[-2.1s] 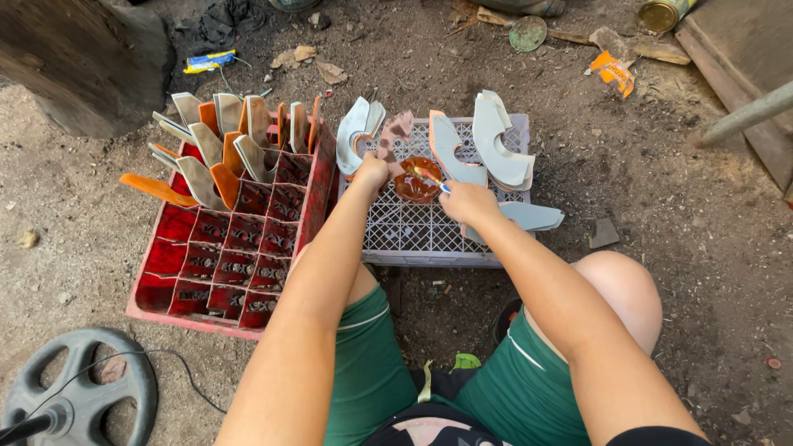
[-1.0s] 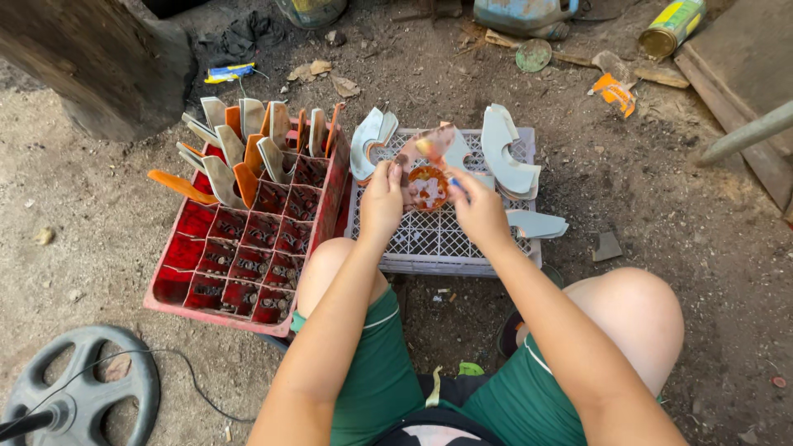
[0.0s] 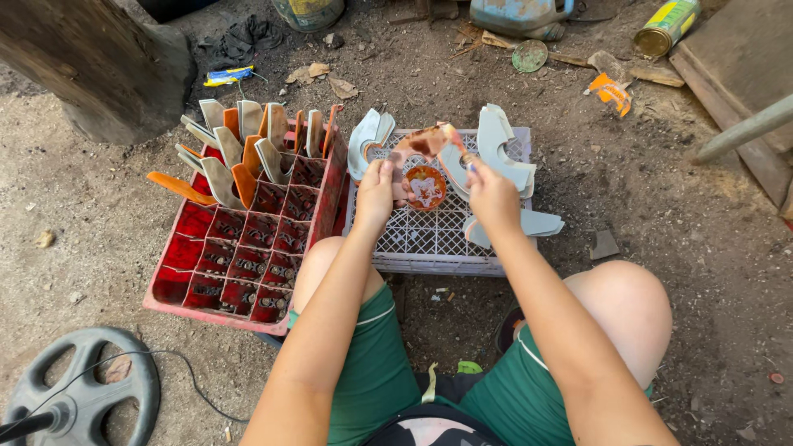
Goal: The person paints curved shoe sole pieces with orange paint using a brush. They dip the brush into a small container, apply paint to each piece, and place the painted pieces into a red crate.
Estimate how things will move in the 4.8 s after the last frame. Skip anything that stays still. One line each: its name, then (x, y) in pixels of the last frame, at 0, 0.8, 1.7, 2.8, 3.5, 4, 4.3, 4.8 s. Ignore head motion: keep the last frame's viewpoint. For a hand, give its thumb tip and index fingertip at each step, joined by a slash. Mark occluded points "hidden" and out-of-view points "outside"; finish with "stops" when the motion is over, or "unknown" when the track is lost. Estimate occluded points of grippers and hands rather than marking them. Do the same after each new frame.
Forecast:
orange-painted curved sole piece: (421, 142) (390, 149) (391, 150) (416, 151) (411, 149) (414, 160) (405, 159) (406, 159)
blue and white brush: (465, 156) (440, 194) (446, 188) (444, 177) (462, 161) (438, 188) (433, 199) (430, 187)
left hand: (387, 163)/(397, 167) (362, 152)/(377, 160) (369, 152)/(381, 163) (393, 156)/(401, 165) (372, 152)/(389, 169) (386, 176)/(392, 182) (403, 197)/(394, 177) (378, 198)/(385, 177)
right hand: (464, 181)/(462, 162) (450, 200)/(449, 201) (448, 203)/(449, 179) (448, 182)/(448, 169) (462, 175)/(461, 160) (447, 197)/(446, 188) (448, 204)/(444, 201) (444, 198)/(441, 181)

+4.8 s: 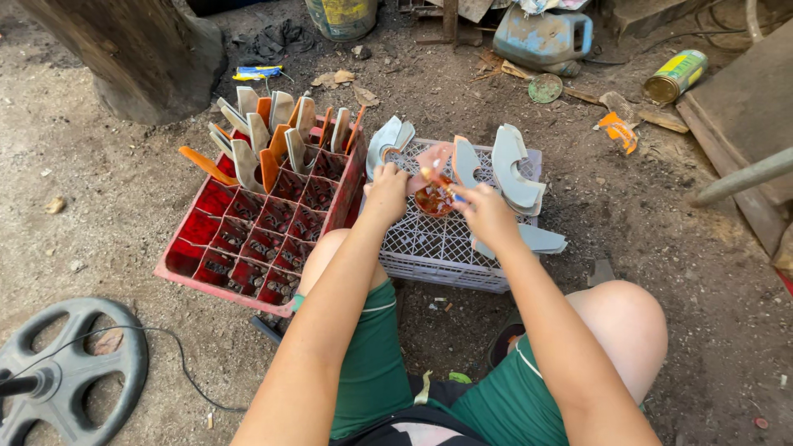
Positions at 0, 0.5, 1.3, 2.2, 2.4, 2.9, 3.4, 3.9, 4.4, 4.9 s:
orange-painted curved sole piece: (429, 165) (431, 168) (443, 181) (437, 170) (437, 174) (432, 164) (440, 162) (438, 162) (425, 134) (433, 115)
blue and white brush: (450, 192) (473, 184) (462, 186) (463, 190) (493, 171) (447, 201) (462, 201) (471, 182) (484, 178) (478, 164)
left hand: (397, 198)/(407, 179) (398, 200)/(409, 179) (406, 205)/(417, 190) (402, 203)/(413, 182) (405, 207)/(416, 183) (410, 206)/(412, 181) (409, 200)/(418, 180) (411, 198)/(420, 177) (425, 177)/(412, 154) (412, 157)/(415, 143)
right hand: (463, 203)/(461, 188) (465, 201)/(465, 188) (467, 200)/(467, 188) (465, 203)/(464, 191) (496, 183)/(500, 169) (457, 213)/(453, 198) (471, 205)/(464, 202) (471, 194)/(471, 179) (491, 189)/(491, 176) (475, 180)/(482, 161)

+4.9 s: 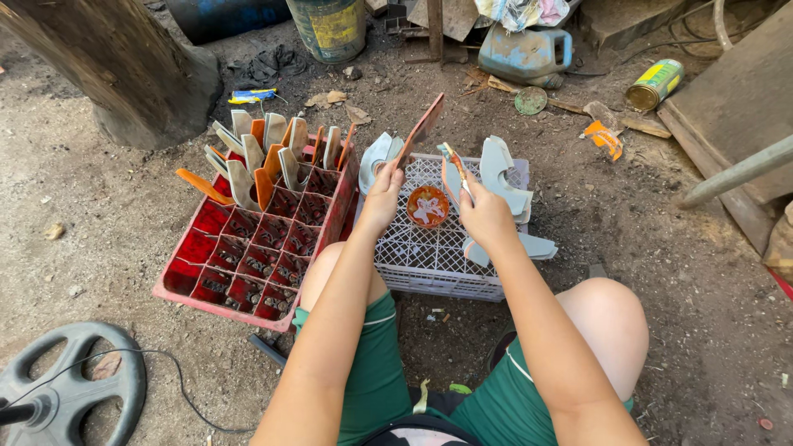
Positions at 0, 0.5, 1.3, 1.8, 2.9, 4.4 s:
orange-painted curved sole piece: (418, 131) (402, 136) (441, 164) (426, 175) (426, 181) (431, 190)
blue and white brush: (462, 176) (469, 166) (495, 155) (477, 174) (445, 211) (450, 207)
left hand: (400, 172)/(402, 159) (388, 166)/(399, 163) (427, 194)/(407, 137) (401, 202)/(401, 188) (395, 201)/(401, 192) (395, 205)/(405, 197)
right hand: (460, 191)/(467, 173) (458, 191)/(489, 152) (485, 177)/(487, 174) (473, 189)/(479, 191) (468, 217)/(461, 204) (467, 223)/(462, 210)

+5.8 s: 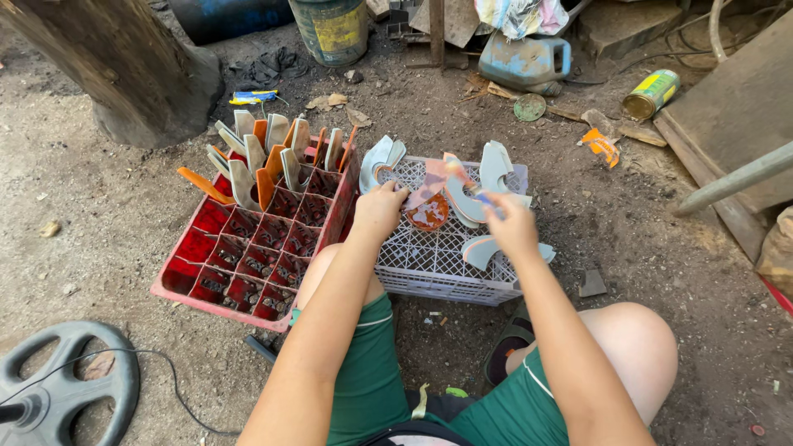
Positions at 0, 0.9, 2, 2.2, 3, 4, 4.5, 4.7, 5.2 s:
orange-painted curved sole piece: (429, 183) (421, 178) (430, 182) (431, 186) (443, 191) (408, 205) (415, 205) (423, 207) (425, 198)
blue and white brush: (478, 193) (463, 207) (475, 197) (455, 211) (485, 187) (442, 217) (467, 193) (469, 199) (455, 198)
left hand: (395, 207)/(406, 193) (392, 206)/(398, 192) (392, 206)/(405, 193) (394, 204)/(407, 192) (390, 209)/(410, 193) (403, 205)/(420, 205) (399, 208)/(420, 204) (407, 209)/(431, 207) (409, 192)/(428, 191)
right hand: (486, 210)/(484, 195) (474, 219)/(466, 215) (476, 217)/(476, 206) (474, 217)/(472, 203) (487, 202)/(486, 189) (460, 218)/(457, 217) (473, 208)/(470, 190) (476, 213)/(473, 199) (465, 214)/(463, 199)

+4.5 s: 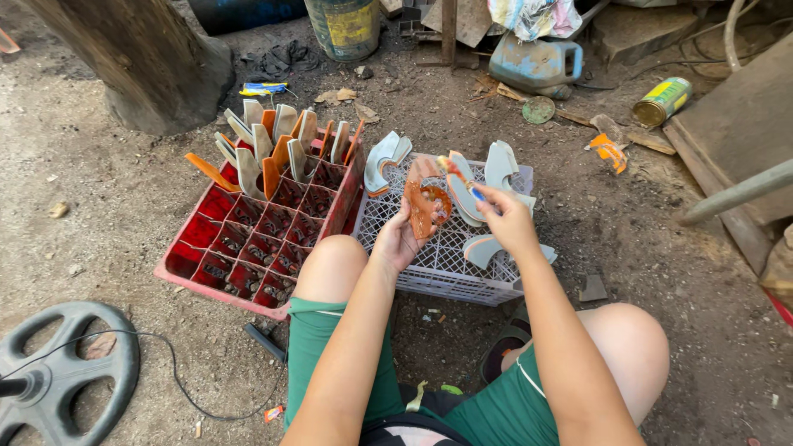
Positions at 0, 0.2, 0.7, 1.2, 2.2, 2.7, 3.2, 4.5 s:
orange-painted curved sole piece: (419, 198) (427, 200) (430, 191) (426, 182) (422, 181) stops
blue and white brush: (471, 187) (474, 194) (460, 193) (455, 196) (468, 183) (482, 175) (493, 169) (491, 176)
left hand: (403, 200)/(424, 198) (411, 201)/(435, 200) (413, 184)/(433, 185) (408, 179)/(431, 178) (405, 184)/(427, 183) stops
right hand: (477, 203)/(475, 184) (480, 208)/(477, 194) (469, 209)/(468, 194) (460, 205)/(460, 191) (476, 200)/(477, 184) (480, 195)/(482, 180) (498, 187)/(503, 174) (495, 190)/(494, 185)

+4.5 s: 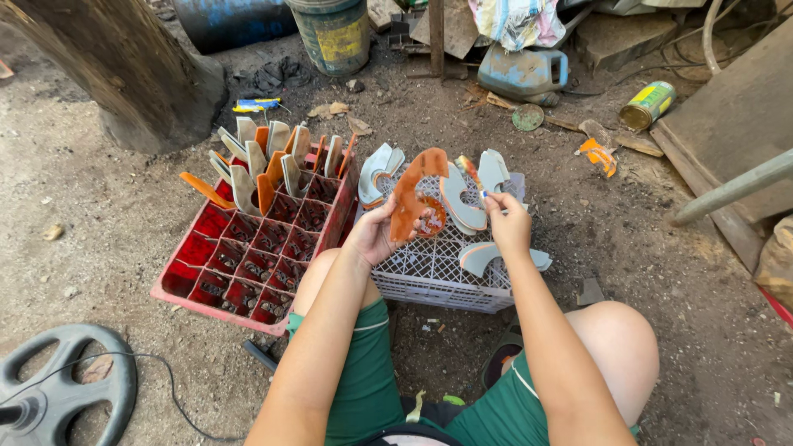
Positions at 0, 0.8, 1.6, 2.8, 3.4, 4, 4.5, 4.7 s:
orange-painted curved sole piece: (409, 192) (398, 185) (354, 168) (335, 164) (342, 173) (330, 172) stops
blue and white brush: (480, 186) (449, 214) (462, 216) (494, 223) stops
left hand: (389, 196)/(413, 196) (363, 183)/(374, 176) (306, 166)/(316, 159) (380, 183)/(361, 186) (387, 181)/(379, 183) (383, 182)/(375, 181) (400, 186)/(393, 179) (422, 192)/(413, 183)
right hand: (484, 199)/(483, 194) (433, 213)/(450, 220) (427, 220)/(442, 198) (274, 133)/(281, 131) (293, 160)/(295, 141) (270, 155)/(274, 146) (431, 143)/(433, 131) (525, 173)/(528, 161)

